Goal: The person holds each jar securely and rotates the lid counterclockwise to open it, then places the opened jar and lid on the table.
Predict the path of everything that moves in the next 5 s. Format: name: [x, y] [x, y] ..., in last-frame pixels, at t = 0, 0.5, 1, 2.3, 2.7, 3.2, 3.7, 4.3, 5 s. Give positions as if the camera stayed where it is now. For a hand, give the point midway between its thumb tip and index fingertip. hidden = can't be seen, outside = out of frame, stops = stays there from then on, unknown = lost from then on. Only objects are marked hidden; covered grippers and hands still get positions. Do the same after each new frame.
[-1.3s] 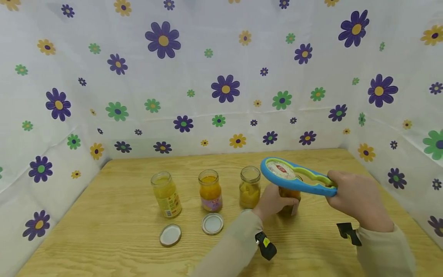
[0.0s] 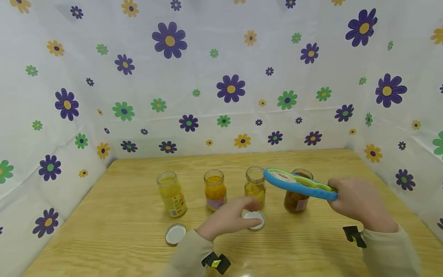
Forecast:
blue and green jar opener: [303, 185] [314, 217] [326, 226] [324, 228] [323, 229] [324, 233] [321, 234] [332, 173] [338, 197]
white jar lid with red logo: [282, 177] [291, 199] [300, 220] [298, 215] [296, 216] [296, 221] [298, 224] stops
left hand: [253, 209] [227, 210] [227, 212] [221, 209] stops
right hand: [321, 193] [326, 223] [328, 232] [327, 230] [326, 232] [328, 236] [324, 237] [329, 183] [336, 201]

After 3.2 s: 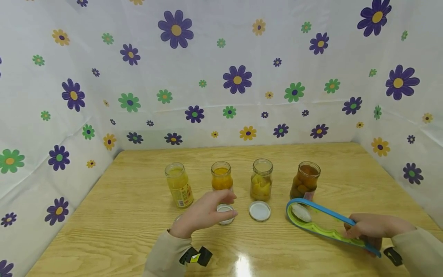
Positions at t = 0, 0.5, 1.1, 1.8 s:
blue and green jar opener: [330, 224] [327, 226] [340, 166] [344, 190]
right hand: [333, 227] [329, 228] [336, 176] [342, 194]

